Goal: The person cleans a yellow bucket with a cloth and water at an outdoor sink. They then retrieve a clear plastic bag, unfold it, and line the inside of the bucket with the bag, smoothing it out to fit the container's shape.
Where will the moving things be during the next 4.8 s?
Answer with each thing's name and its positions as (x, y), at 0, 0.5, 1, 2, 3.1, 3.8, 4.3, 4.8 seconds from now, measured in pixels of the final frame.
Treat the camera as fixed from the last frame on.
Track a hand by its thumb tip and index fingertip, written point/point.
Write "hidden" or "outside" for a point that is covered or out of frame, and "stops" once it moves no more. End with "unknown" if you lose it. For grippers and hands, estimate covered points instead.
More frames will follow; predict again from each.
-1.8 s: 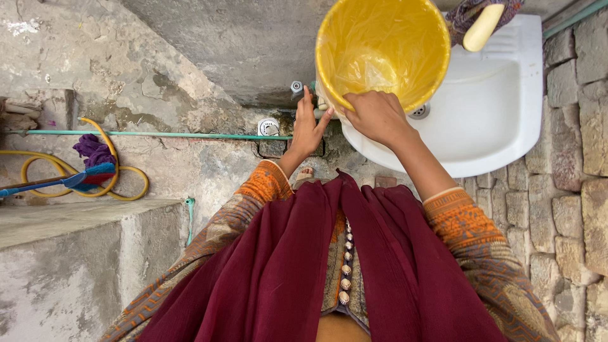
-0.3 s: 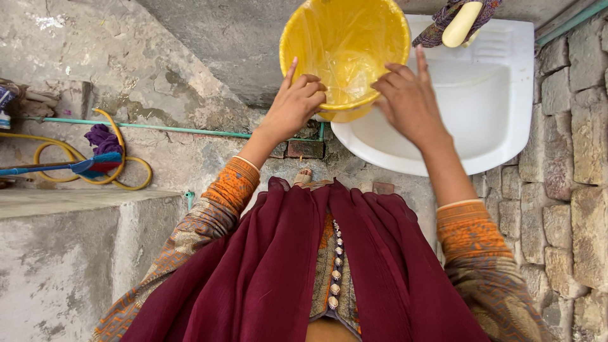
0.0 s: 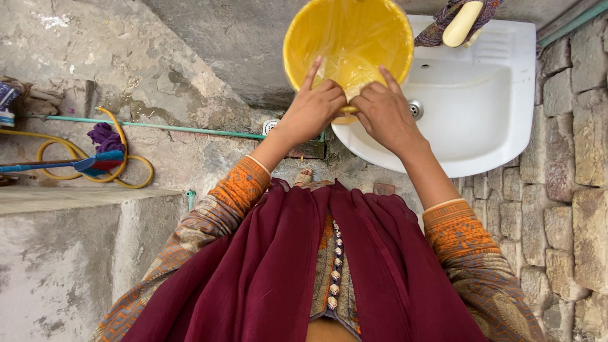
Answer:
yellow plastic bucket: (348, 54) (334, 49) (327, 46) (333, 43) (341, 48) (347, 46) (352, 55) (330, 70)
clear plastic bag: (348, 62) (334, 55) (327, 53) (337, 48) (339, 59) (345, 56) (348, 66) (324, 77)
left hand: (340, 114)/(342, 103) (345, 103)/(338, 94) (340, 95)/(333, 88) (318, 109)/(326, 75) (314, 100)/(319, 83) (327, 111)/(332, 94) (333, 109)/(322, 80) (277, 65)/(271, 73)
right hand: (357, 112)/(354, 106) (372, 95)/(374, 74) (373, 128)/(369, 105) (337, 95)/(338, 87) (371, 93)/(369, 86) (350, 114)/(351, 100) (378, 108)/(370, 105) (348, 138)/(341, 134)

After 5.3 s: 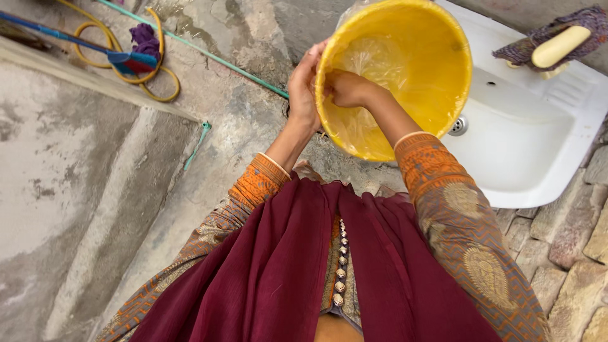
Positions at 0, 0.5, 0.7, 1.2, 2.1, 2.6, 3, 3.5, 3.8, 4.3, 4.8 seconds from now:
yellow plastic bucket: (393, 79) (349, 84) (337, 86) (306, 109) (342, 88) (362, 80) (335, 106) (320, 121) (318, 119) (320, 122) (317, 116)
clear plastic bag: (380, 76) (339, 83) (324, 92) (302, 113) (380, 125) (402, 130) (368, 127) (313, 117) (312, 117) (320, 133) (315, 126)
left hand: (308, 52)/(329, 46) (282, 72)/(287, 76) (276, 82)/(265, 93) (245, 108)/(236, 113) (348, 183)/(353, 163) (358, 171)/(372, 155) (332, 156)/(328, 158) (273, 122)/(264, 124) (268, 123)/(257, 126) (272, 125)/(263, 127) (263, 112)/(256, 124)
right hand: (334, 97)/(325, 92) (311, 106)/(298, 94) (323, 83)/(312, 71) (303, 85)/(297, 83) (326, 79)/(325, 64) (342, 79)/(342, 61) (329, 77)/(335, 59) (305, 155)/(300, 128) (303, 149)/(290, 113) (313, 94)/(306, 87) (322, 128)/(322, 114)

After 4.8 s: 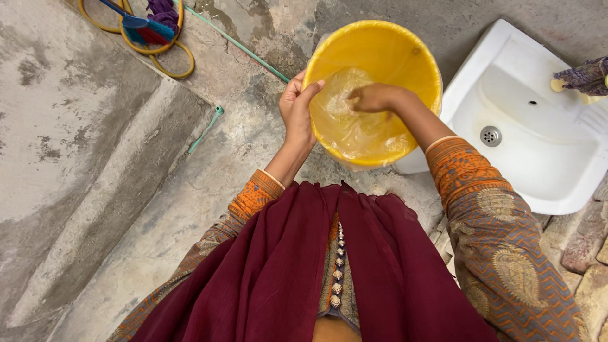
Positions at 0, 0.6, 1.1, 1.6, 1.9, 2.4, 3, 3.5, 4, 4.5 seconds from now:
yellow plastic bucket: (372, 93) (377, 80) (381, 81) (398, 83) (402, 89) (417, 87) (430, 99) (477, 99) (489, 104) (494, 110)
clear plastic bag: (359, 105) (361, 88) (366, 94) (379, 96) (380, 99) (401, 88) (418, 101) (463, 109) (483, 116) (487, 120)
left hand: (318, 84)/(309, 96) (307, 75)/(314, 77) (328, 89)/(318, 92) (339, 90)/(330, 92) (345, 91)/(336, 94) (352, 75)/(343, 83) (368, 82)/(363, 85) (429, 77)/(405, 58) (429, 151)/(442, 131) (427, 154)/(425, 139)
right hand: (360, 111)/(359, 97) (330, 125)/(323, 121) (343, 94)/(341, 94) (382, 99)/(379, 73) (396, 88)/(399, 65) (366, 86)/(363, 87) (386, 105)/(390, 96) (467, 158)/(458, 149) (456, 161)/(453, 156) (474, 172)/(475, 169)

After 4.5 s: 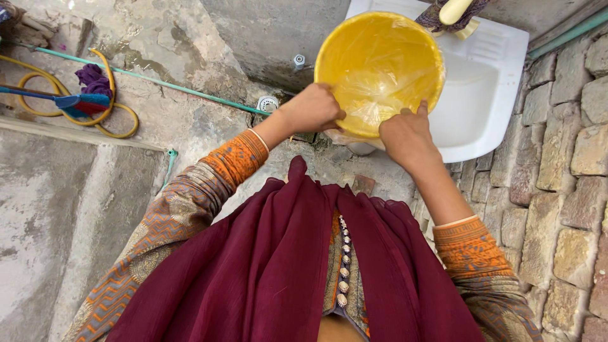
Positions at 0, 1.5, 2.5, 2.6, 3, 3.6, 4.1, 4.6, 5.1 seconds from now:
yellow plastic bucket: (378, 75) (361, 80) (363, 77) (365, 77) (365, 76) (359, 75) (370, 72) (363, 105) (357, 138)
clear plastic bag: (376, 85) (361, 89) (362, 87) (363, 90) (363, 89) (359, 87) (367, 84) (366, 89) (365, 103)
left hand: (338, 133)/(331, 120) (338, 146)/(332, 129) (337, 146)/(331, 133) (331, 141)/(336, 121) (338, 144)/(321, 128) (341, 140)/(336, 118) (341, 131)/(331, 123) (368, 91)/(355, 74) (356, 115)/(362, 83)
right hand: (385, 136)/(386, 133) (362, 142)/(359, 144) (361, 138)/(359, 139) (373, 141)/(367, 141) (369, 142)/(368, 133) (375, 139)/(366, 138) (363, 140)/(362, 121) (395, 105)/(397, 97) (398, 102)/(392, 96)

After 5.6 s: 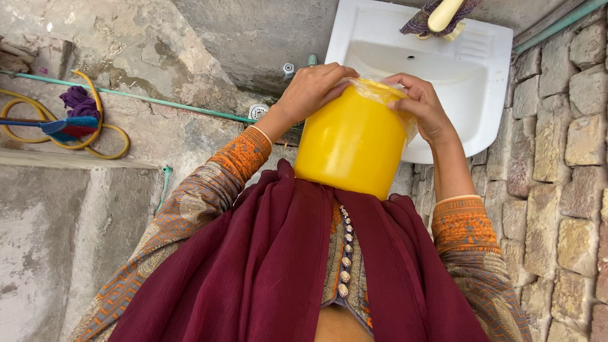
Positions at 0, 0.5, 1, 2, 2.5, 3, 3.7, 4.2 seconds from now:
yellow plastic bucket: (352, 139) (352, 134) (351, 132) (347, 127) (348, 127) (349, 124) (355, 65) (354, 70)
clear plastic bag: (371, 93) (360, 88) (361, 84) (357, 81) (358, 79) (356, 78) (351, 76) (351, 81)
left hand: (347, 87)/(351, 75) (335, 92)/(340, 84) (341, 86)/(340, 81) (353, 82)/(359, 58) (349, 85)/(341, 75) (337, 71)/(333, 77) (331, 121)/(331, 116) (309, 56)/(304, 58)
right hand: (390, 101)/(383, 86) (384, 83)/(382, 75) (371, 99)/(373, 83) (374, 88)/(370, 75) (379, 84)/(380, 82) (378, 80)/(382, 68) (359, 129)/(361, 111) (403, 98)/(404, 90)

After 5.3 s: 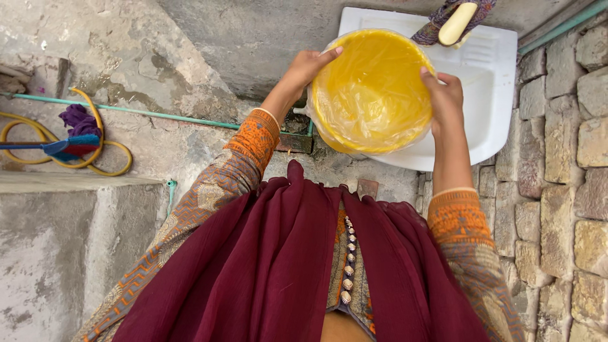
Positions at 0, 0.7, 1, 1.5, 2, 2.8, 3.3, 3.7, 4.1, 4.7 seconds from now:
yellow plastic bucket: (372, 92) (370, 97) (370, 98) (368, 101) (379, 102) (381, 103) stops
clear plastic bag: (370, 97) (368, 104) (368, 106) (365, 109) (374, 113) stops
left hand: (339, 51)/(334, 68) (308, 51)/(335, 49) (309, 53)/(311, 30) (289, 46)/(326, 45) (292, 54)/(321, 43) (312, 79)/(335, 73) (311, 91)/(330, 93) (311, 52)/(342, 60) (297, 67)/(316, 60) (299, 77)/(320, 75)
right hand: (427, 71)/(431, 76) (442, 61)/(413, 66) (471, 79)/(432, 63) (466, 109)/(436, 87) (469, 145)/(457, 121) (431, 121)/(422, 106) (428, 125)/(416, 111) (423, 141)/(418, 124) (457, 137)/(437, 116) (444, 141)/(429, 119)

